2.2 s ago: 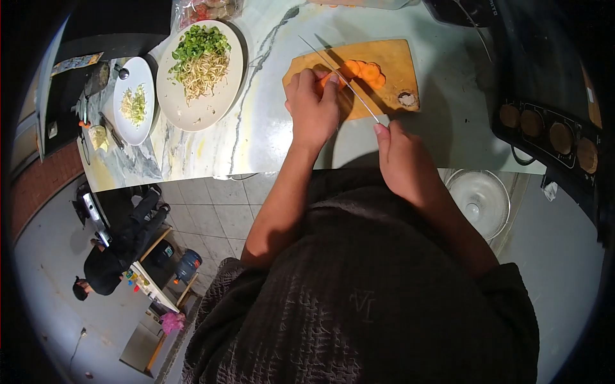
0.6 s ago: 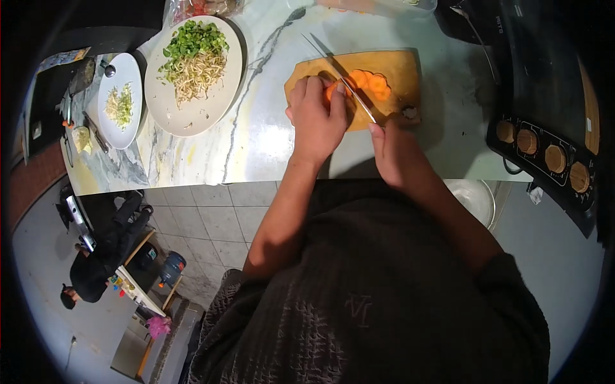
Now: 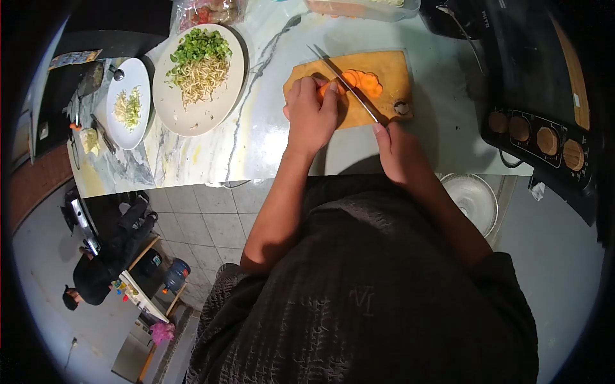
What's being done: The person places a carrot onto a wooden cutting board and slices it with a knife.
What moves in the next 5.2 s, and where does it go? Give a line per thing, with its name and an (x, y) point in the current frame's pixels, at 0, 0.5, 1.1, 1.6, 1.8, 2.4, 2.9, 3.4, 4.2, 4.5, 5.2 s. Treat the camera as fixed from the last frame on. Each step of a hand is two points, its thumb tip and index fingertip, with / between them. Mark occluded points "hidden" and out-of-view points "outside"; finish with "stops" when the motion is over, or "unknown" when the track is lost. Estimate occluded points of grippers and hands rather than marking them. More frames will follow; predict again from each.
kitchen knife with dark riveted handle: (352, 91) (355, 82) (347, 94) (344, 91) (343, 89) (331, 83) (328, 84) (331, 87) (333, 87) (332, 88) (331, 82)
left hand: (333, 89)/(324, 88) (333, 94)/(325, 89) (327, 94)/(320, 88) (328, 96)/(318, 86) (332, 99)/(319, 88) (326, 93)/(315, 85) stops
right hand: (376, 127)/(388, 138) (386, 122)/(389, 134) (376, 128)/(383, 137) (375, 127)/(382, 136) (374, 125)/(380, 135) (364, 123)/(372, 137) (361, 124)/(371, 137) (362, 126)/(374, 138) (362, 125)/(375, 137) (359, 120)/(372, 130) (354, 115)/(370, 122)

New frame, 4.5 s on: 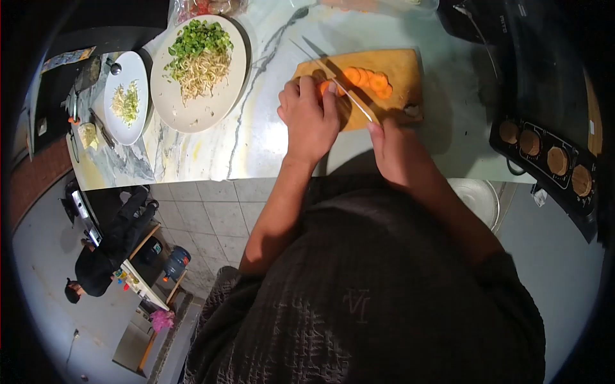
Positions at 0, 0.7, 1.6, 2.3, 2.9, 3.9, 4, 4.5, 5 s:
kitchen knife with dark riveted handle: (340, 87) (339, 80) (376, 79) (368, 68) (257, 48) (157, 72) (153, 73) (177, 74) (192, 81)
kitchen knife with silver handle: (102, 130) (102, 130) (102, 130) (102, 130) (102, 130) (100, 129) (101, 129) (92, 142) (91, 133)
left hand: (333, 88)/(319, 85) (332, 88)/(319, 87) (338, 97)/(315, 83) (336, 112)/(304, 83) (135, 137)/(139, 135) (113, 135)/(118, 143) (113, 136)/(119, 142) (109, 156)/(118, 157) (114, 167)/(121, 162)
right hand: (367, 124)/(380, 133) (362, 116)/(377, 124) (397, 123)/(401, 127) (397, 113)/(401, 113) (298, 91)/(310, 90) (174, 96)/(184, 85) (171, 97)/(181, 86) (199, 98)/(207, 90) (217, 104)/(225, 95)

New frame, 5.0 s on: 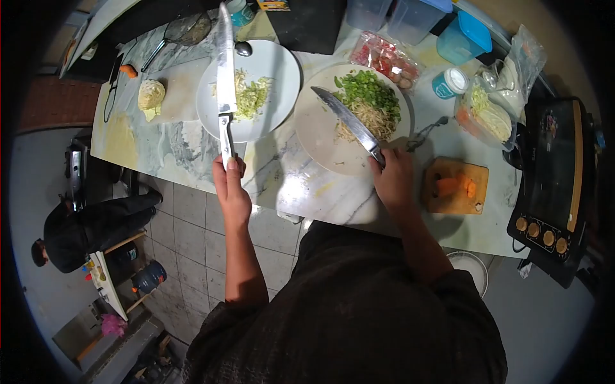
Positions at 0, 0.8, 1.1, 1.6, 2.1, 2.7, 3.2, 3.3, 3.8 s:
kitchen knife with dark riveted handle: (354, 125) (364, 142) stops
kitchen knife with silver handle: (226, 96) (484, 173) (498, 191) (482, 192) (472, 201) (460, 202) (472, 204) (471, 201) (473, 194)
left hand: (230, 159)/(235, 157) (455, 219)/(450, 210) (467, 232)/(462, 220) (445, 197)/(447, 179) (444, 199)/(441, 182) (442, 201)/(433, 187) (450, 199)/(453, 182) (453, 198)/(455, 181) (450, 191)/(446, 177)
right hand: (372, 159)/(383, 156) (473, 213)/(469, 202) (482, 211)/(477, 208) (478, 221)/(473, 222) (469, 227)/(464, 230) (453, 230)/(452, 234) (464, 230)/(462, 232) (463, 227)/(462, 230) (466, 220)/(462, 225)

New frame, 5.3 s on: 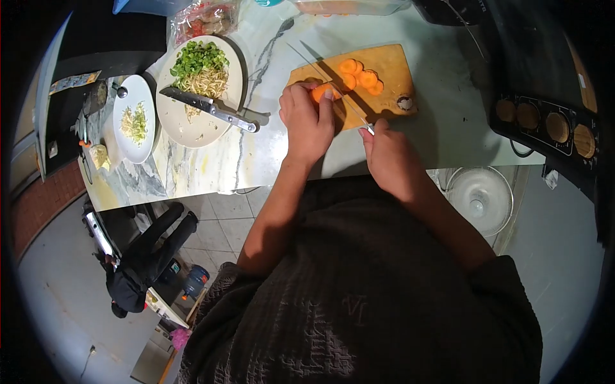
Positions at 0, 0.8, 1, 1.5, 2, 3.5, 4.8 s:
kitchen knife with silver handle: (337, 94) (334, 86) (339, 92) (347, 88) (335, 89) (333, 88) (354, 89)
right hand: (362, 130)/(376, 136) (355, 123)/(372, 128) (363, 128)/(379, 131) (369, 126)/(384, 129) (362, 128)/(377, 132) (359, 123)/(375, 128) (382, 133)/(389, 141)

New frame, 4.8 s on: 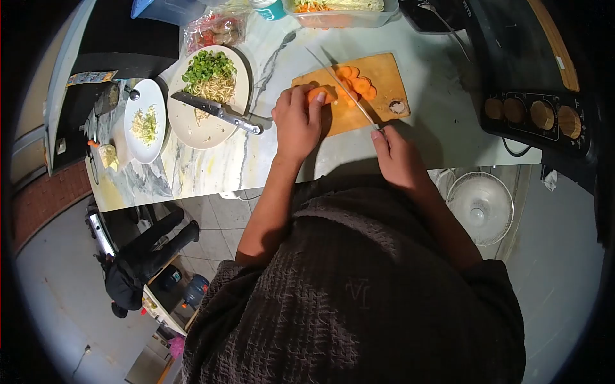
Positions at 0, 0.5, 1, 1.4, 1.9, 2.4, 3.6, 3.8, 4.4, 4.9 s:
kitchen knife with silver handle: (349, 94) (341, 96) (334, 93) (332, 92) (328, 92) (329, 93) (331, 93) stops
right hand: (375, 133)/(382, 142) (366, 131)/(374, 137) (359, 128)/(369, 137) (354, 126)/(365, 135) (352, 125)/(364, 133) (354, 128)/(367, 139) (352, 126)/(367, 134) stops

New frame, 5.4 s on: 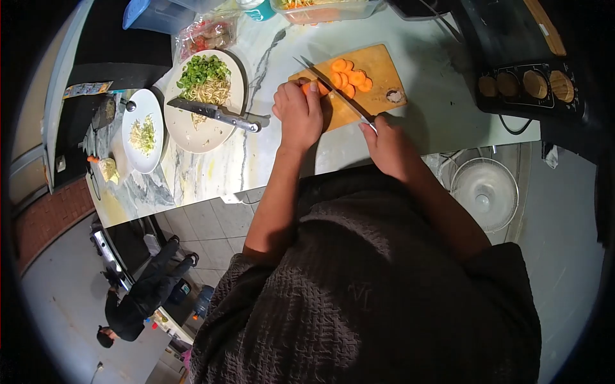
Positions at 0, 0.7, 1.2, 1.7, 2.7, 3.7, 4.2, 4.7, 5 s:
kitchen knife with silver handle: (340, 96) (338, 80) (339, 80) (344, 76) (326, 84) (324, 83) (324, 95) (324, 94) (330, 96)
right hand: (362, 125)/(376, 133) (369, 116)/(372, 123) (366, 115)/(371, 123) (369, 111)/(374, 121) (354, 114)/(365, 124) (351, 115)/(368, 122) (353, 124)/(369, 130) stops

